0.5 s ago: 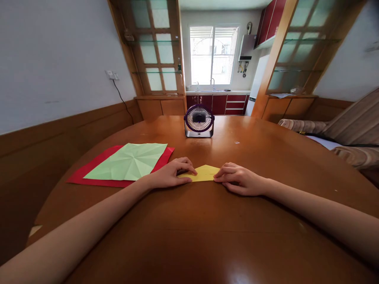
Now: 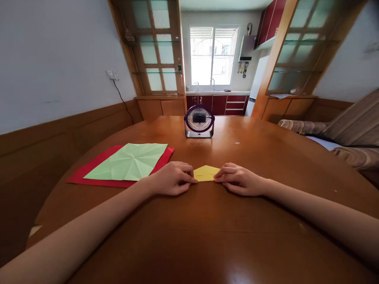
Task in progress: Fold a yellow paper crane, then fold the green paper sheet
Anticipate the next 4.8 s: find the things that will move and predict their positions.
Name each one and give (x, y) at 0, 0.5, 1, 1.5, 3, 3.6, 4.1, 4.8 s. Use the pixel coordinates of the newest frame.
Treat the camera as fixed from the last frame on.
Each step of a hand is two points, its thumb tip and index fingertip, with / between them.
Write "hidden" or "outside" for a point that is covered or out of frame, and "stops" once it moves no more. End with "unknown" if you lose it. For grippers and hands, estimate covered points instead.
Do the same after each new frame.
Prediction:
yellow folded paper: (205, 174) (205, 174) (206, 173) (207, 172) (210, 173) (212, 176) (211, 177) (210, 179)
left hand: (189, 183)/(199, 186) (186, 184)/(187, 190) (193, 185)/(204, 185) (198, 187)/(208, 183) (205, 180)/(205, 178) (204, 181)/(208, 180) (209, 188)/(207, 181) (209, 185)/(205, 177)
right hand: (226, 185)/(214, 184) (226, 185)/(214, 184) (225, 185)/(214, 183) (224, 187)/(209, 182) (226, 182)/(225, 189) (221, 172)/(212, 169) (222, 181)/(215, 183) (221, 177)/(212, 178)

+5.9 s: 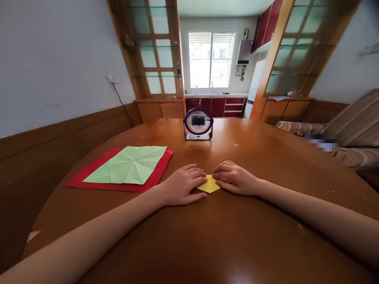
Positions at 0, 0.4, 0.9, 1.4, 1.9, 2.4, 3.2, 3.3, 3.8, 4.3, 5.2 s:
left hand: (207, 195)/(209, 183) (205, 185)/(208, 184) (203, 179)/(206, 178) (202, 178)/(206, 177) (199, 184)/(209, 182) (206, 180)/(208, 182) (208, 180)/(206, 182) (207, 181)/(206, 183) (200, 181)/(206, 180) (193, 182)/(204, 183) (206, 181)/(209, 180)
right hand: (218, 183)/(212, 181) (218, 190)/(212, 183) (216, 182)/(219, 183) (214, 178)/(217, 180) (214, 179)/(219, 180) (214, 178)/(219, 180) (223, 192)/(211, 188) (223, 192)/(211, 188) (222, 190)/(210, 186) (226, 187)/(223, 190) (224, 181)/(222, 184)

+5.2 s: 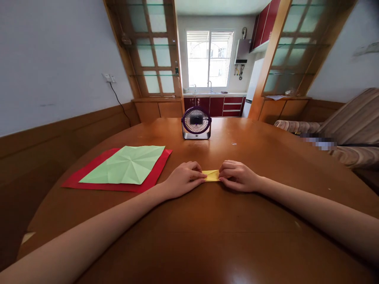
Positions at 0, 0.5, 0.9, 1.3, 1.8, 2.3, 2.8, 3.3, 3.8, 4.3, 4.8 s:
yellow folded paper: (210, 175) (208, 176) (207, 175) (206, 176) (207, 176) (206, 175) (207, 175) (206, 176) (204, 174) (201, 171) (201, 168)
left hand: (204, 180)/(207, 179) (204, 175)/(205, 178) (201, 172)/(203, 171) (198, 174)/(198, 174) (201, 176)/(201, 172) (199, 176)/(203, 172) (202, 178)/(205, 178) (201, 176)/(203, 170) (196, 175)/(194, 174) (195, 171)/(191, 171) (193, 167)/(187, 168)
right hand: (222, 179)/(220, 182) (216, 178)/(213, 179) (215, 171)/(214, 172) (215, 172)/(215, 174) (215, 173)/(212, 174) (215, 177)/(209, 170) (215, 180)/(212, 178) (215, 174)/(212, 169) (213, 172)/(214, 175) (208, 171)/(211, 173) (211, 169)/(210, 171)

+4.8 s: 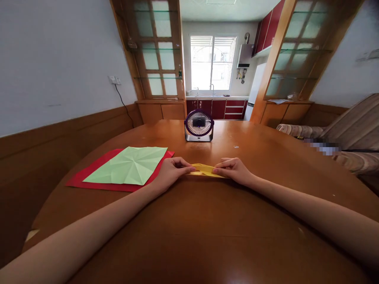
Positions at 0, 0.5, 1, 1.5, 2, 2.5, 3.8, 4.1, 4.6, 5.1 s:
yellow folded paper: (204, 170) (204, 168) (204, 168) (203, 168) (204, 171) (204, 175) (204, 170) (204, 170) (204, 179) (205, 181)
left hand: (196, 169)/(190, 170) (193, 166)/(190, 166) (192, 165)/(187, 160) (189, 162)/(190, 158) (197, 169)/(198, 165) (200, 175)/(198, 167) (197, 166)/(196, 159) (194, 163)/(196, 157) (201, 176)/(199, 173) (202, 178)/(201, 183)
right hand: (214, 172)/(212, 174) (215, 170)/(213, 173) (215, 170)/(214, 173) (215, 169)/(214, 172) (213, 173)/(210, 170) (213, 174)/(209, 176) (215, 171)/(212, 174) (215, 171)/(212, 174) (211, 179)/(209, 178) (210, 181)/(210, 182)

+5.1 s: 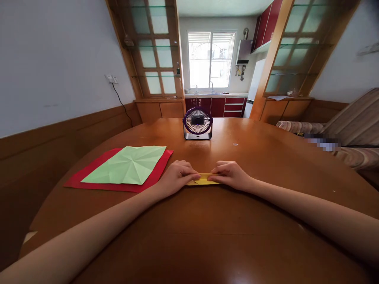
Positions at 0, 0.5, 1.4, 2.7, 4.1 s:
yellow folded paper: (204, 179) (204, 179) (202, 177) (201, 177) (195, 179)
left hand: (201, 176)/(200, 181) (199, 177)/(201, 177) (196, 176)/(196, 178) (194, 176)/(195, 178) (191, 177)/(192, 176)
right hand: (209, 179)/(209, 180) (209, 179)/(210, 180) (221, 175)/(224, 178) (214, 177)/(214, 175) (214, 174)/(212, 173)

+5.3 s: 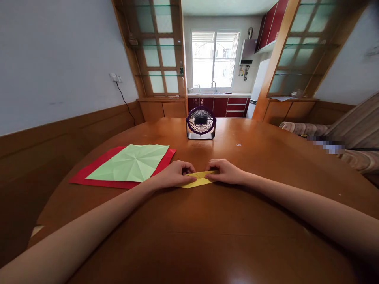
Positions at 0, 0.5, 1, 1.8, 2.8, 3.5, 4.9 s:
yellow folded paper: (200, 178) (201, 178) (203, 178) (198, 178) (196, 178) (198, 178) (191, 177)
left hand: (198, 179)/(195, 179) (203, 177)/(197, 178) (201, 178)/(199, 179) (184, 177)/(181, 186) (187, 176)/(183, 182) (195, 177)/(191, 182) (173, 175)/(175, 179)
right hand: (206, 177)/(208, 176) (206, 179)/(213, 177) (207, 178)/(211, 180) (210, 177)/(209, 178) (204, 178)/(206, 177) (202, 177)/(205, 178) (203, 179)/(192, 178)

